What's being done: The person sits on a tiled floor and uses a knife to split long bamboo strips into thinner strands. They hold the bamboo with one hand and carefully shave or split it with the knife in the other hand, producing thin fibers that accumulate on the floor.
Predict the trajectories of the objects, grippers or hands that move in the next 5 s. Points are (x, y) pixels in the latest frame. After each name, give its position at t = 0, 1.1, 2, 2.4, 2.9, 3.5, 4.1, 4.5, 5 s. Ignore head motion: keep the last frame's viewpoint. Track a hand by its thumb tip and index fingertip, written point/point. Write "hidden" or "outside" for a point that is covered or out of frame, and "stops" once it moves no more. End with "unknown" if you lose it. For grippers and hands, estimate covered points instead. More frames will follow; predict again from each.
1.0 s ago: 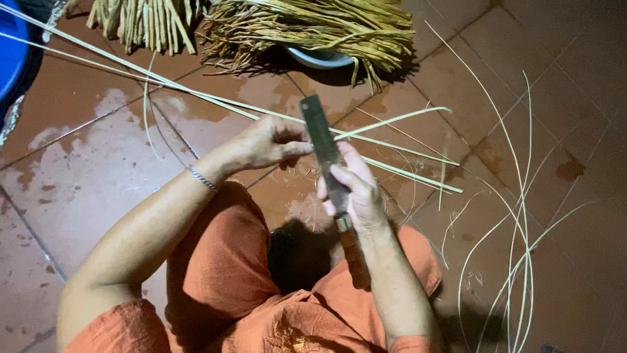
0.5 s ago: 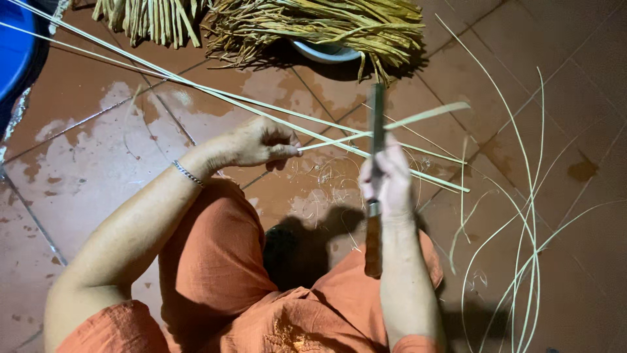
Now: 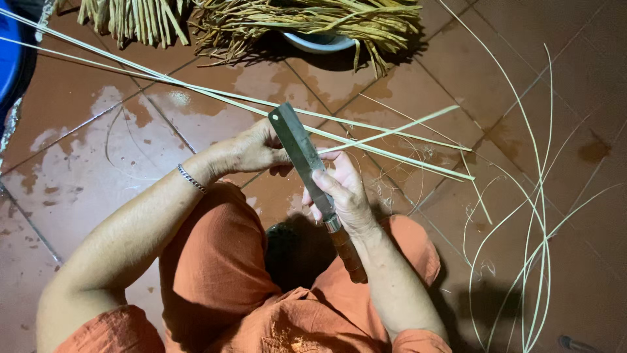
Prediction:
knife with wooden handle: (321, 194) (323, 193) (323, 194) (331, 191) (336, 188) (343, 188) (399, 172) (372, 178) (329, 191)
thin bamboo strip: (332, 149) (339, 150) (336, 151) (341, 150) (342, 149) (321, 158) (308, 151) (314, 135) (340, 148)
left hand: (301, 155)/(300, 159) (300, 158)/(295, 167) (306, 162)/(307, 162) (304, 163)/(299, 168) (296, 163)/(300, 162) (293, 169)/(291, 169) (268, 160)/(266, 165) (281, 148)/(278, 155) (307, 159)/(314, 159)
right hand: (318, 171)/(317, 154) (323, 171)/(323, 157) (322, 171)/(322, 155) (333, 168)/(329, 157) (336, 164)/(337, 150) (345, 162)/(341, 153) (415, 141)/(407, 132) (377, 152)/(370, 137) (329, 167)/(326, 151)

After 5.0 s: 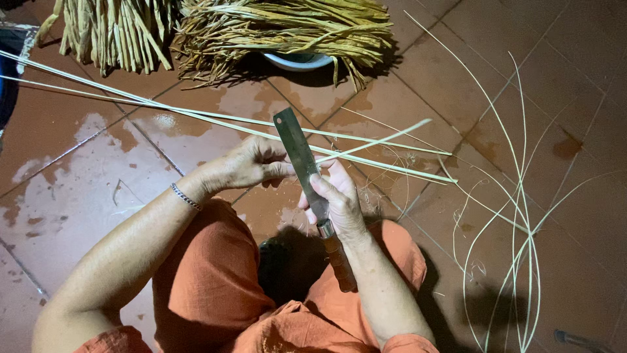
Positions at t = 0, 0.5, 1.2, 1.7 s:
knife with wooden handle: (316, 201) (317, 201) (332, 196) (326, 199)
thin bamboo strip: (325, 159) (326, 160) (311, 163) (330, 161)
left hand: (293, 171)/(301, 171) (294, 174)/(296, 178) (283, 171)/(285, 176) (289, 174)/(283, 181)
right hand: (315, 178)/(312, 163) (317, 177)/(316, 166) (331, 169)/(330, 159) (326, 171)/(323, 169)

